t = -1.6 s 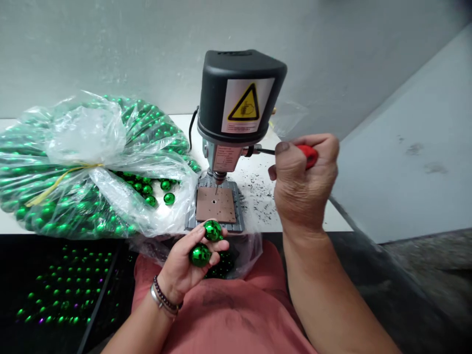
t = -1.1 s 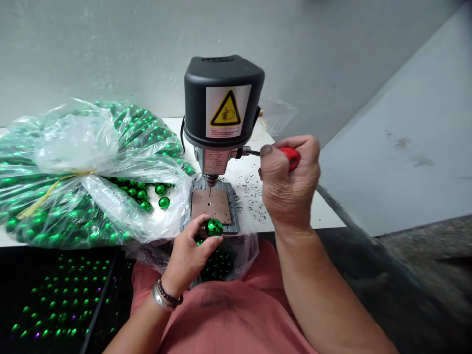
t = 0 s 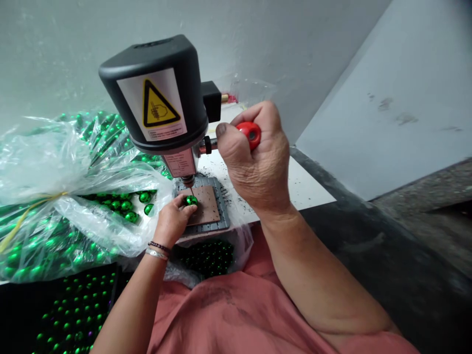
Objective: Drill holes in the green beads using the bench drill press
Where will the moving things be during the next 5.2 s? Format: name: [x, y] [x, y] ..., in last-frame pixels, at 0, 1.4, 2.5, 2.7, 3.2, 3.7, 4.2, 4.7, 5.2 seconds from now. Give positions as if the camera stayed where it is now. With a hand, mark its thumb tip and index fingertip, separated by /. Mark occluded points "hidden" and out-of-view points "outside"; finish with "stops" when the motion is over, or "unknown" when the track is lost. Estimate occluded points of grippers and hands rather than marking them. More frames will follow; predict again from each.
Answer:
drill press lever with red handle: [247, 136] [246, 170] [244, 181] [248, 132] [248, 133] [247, 136] [246, 141] stops
shiny green bead: [191, 202] [197, 202] [196, 204] [192, 205] [192, 239] [191, 253] [194, 258] hidden hidden
shiny green bead: hidden hidden hidden hidden [176, 257] [173, 274] [176, 277] [175, 246] [181, 211]
left hand: [194, 206]/[193, 199] [198, 207]/[195, 199] [198, 207]/[194, 200] [196, 208]/[191, 203] [193, 249]/[192, 227] [191, 265]/[191, 234] [196, 270]/[196, 240] [168, 225]/[180, 232] [184, 210]/[183, 204]
right hand: [218, 126]/[235, 135] [224, 162]/[239, 164] [227, 171]/[236, 169] [223, 125]/[232, 134] [221, 124]/[235, 132] [220, 129]/[233, 135] [218, 133]/[233, 138] stops

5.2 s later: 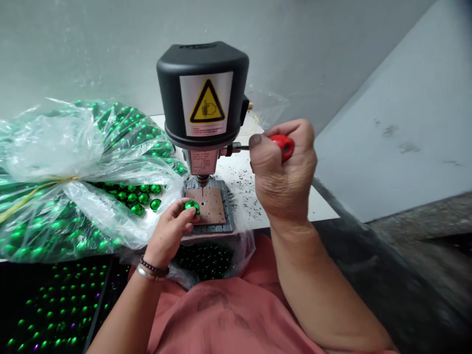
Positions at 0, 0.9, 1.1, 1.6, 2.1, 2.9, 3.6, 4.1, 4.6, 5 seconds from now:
drill press lever with red handle: [281, 148] [281, 147] [282, 147] [274, 172] [267, 184] [285, 115] [283, 127] [282, 132] [282, 133] [276, 83]
shiny green bead: [191, 208] [198, 200] [201, 201] [203, 202] [203, 201] [199, 225] hidden hidden hidden hidden
shiny green bead: [156, 205] [156, 205] [156, 205] [156, 205] [156, 205] [156, 205] [159, 205] [170, 198] [195, 209] [198, 199]
left hand: [196, 208]/[193, 201] [202, 205]/[198, 193] [205, 206]/[203, 193] [207, 207]/[207, 196] [207, 207]/[207, 199] [202, 231]/[200, 211] [157, 210]/[162, 202] [168, 195]/[176, 192] [198, 213]/[194, 203] [200, 202]/[199, 195]
right hand: [254, 136]/[265, 146] [258, 135]/[265, 144] [259, 136]/[265, 145] [252, 159]/[262, 167] [248, 175]/[254, 175] [260, 101]/[267, 120] [256, 115]/[267, 129] [257, 117]/[268, 132] [260, 118]/[271, 131] [249, 65]/[271, 94]

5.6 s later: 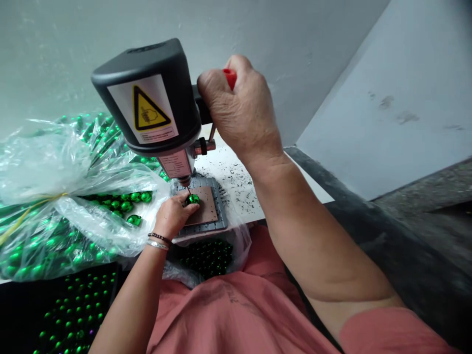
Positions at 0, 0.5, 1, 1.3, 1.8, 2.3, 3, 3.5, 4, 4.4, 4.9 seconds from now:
drill press lever with red handle: [228, 80] [236, 171] [235, 182] [234, 188] [235, 126] [236, 133] [225, 77] [229, 84] [236, 175] [235, 184] [235, 119]
shiny green bead: [192, 201] [194, 201] [194, 201] [195, 200] [193, 213] hidden hidden hidden hidden hidden hidden
shiny green bead: hidden hidden hidden hidden hidden [175, 213] [188, 202] stops
left hand: [195, 204]/[191, 194] [196, 205]/[193, 200] [196, 205]/[193, 202] [196, 205]/[193, 199] [194, 220]/[195, 212] [182, 217]/[180, 204] [192, 207]/[188, 196] [196, 207]/[192, 194] stops
right hand: [195, 70]/[225, 90] [218, 160]/[226, 166] [219, 174]/[224, 173] [219, 184]/[225, 180] [214, 111]/[224, 127] [214, 120]/[226, 134] [199, 66]/[224, 87] [203, 72]/[226, 94] [219, 163]/[224, 170] [219, 173]/[225, 173] [209, 114]/[225, 128]

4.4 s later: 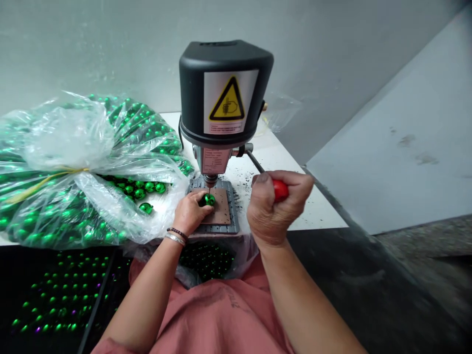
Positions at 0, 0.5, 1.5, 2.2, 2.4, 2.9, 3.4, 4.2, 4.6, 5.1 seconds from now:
drill press lever with red handle: [277, 190] [305, 125] [303, 112] [305, 116] [304, 116] [304, 117] [301, 145] [277, 189] [274, 190] [304, 121]
shiny green bead: hidden hidden hidden [200, 201] [206, 201] [206, 199] [209, 199] [209, 201] [209, 199] [210, 250]
left hand: [211, 206]/[209, 194] [210, 206]/[207, 196] [160, 200]/[155, 195] [206, 204]/[202, 201] [209, 204]/[206, 195] [209, 203]/[205, 193] [212, 205]/[209, 201] [211, 205]/[208, 201] [211, 205]/[208, 201] [210, 231]/[207, 214]
right hand: [260, 176]/[266, 178] [276, 115]/[286, 132] [277, 100]/[287, 117] [276, 100]/[293, 119] [274, 101]/[291, 119] [274, 101]/[292, 120] [281, 130]/[288, 145] [260, 178]/[266, 177] [259, 181]/[264, 179] [288, 105]/[286, 126]

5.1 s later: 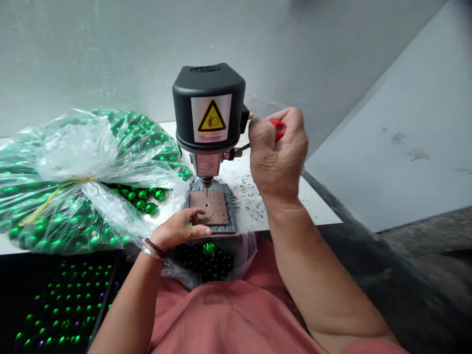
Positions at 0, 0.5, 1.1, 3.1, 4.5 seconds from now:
drill press lever with red handle: [276, 130] [276, 130] [274, 103] [273, 101] [269, 179]
shiny green bead: hidden [196, 205] [203, 201] hidden [207, 202]
left hand: [208, 230]/[205, 215] [201, 209]/[196, 198] [207, 207]/[204, 197] unknown
right hand: [261, 118]/[263, 134] [261, 113]/[266, 133] [262, 91]/[270, 112] [257, 89]/[270, 109] [252, 168]/[256, 170]

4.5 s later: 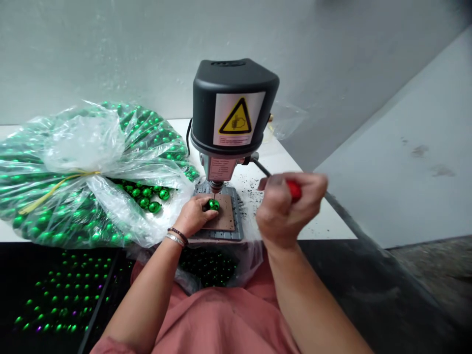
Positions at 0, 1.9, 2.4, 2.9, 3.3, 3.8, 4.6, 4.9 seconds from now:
drill press lever with red handle: [291, 190] [303, 152] [303, 155] [303, 158] [301, 163] stops
large clear bag of green beads: [94, 176] [104, 177] [100, 171] [94, 164] stops
shiny green bead: hidden hidden hidden hidden hidden hidden [195, 175] [185, 188]
left hand: [215, 212]/[214, 203] [86, 208]/[63, 220] unknown
right hand: [271, 176]/[276, 179] [276, 139]/[283, 148] unknown

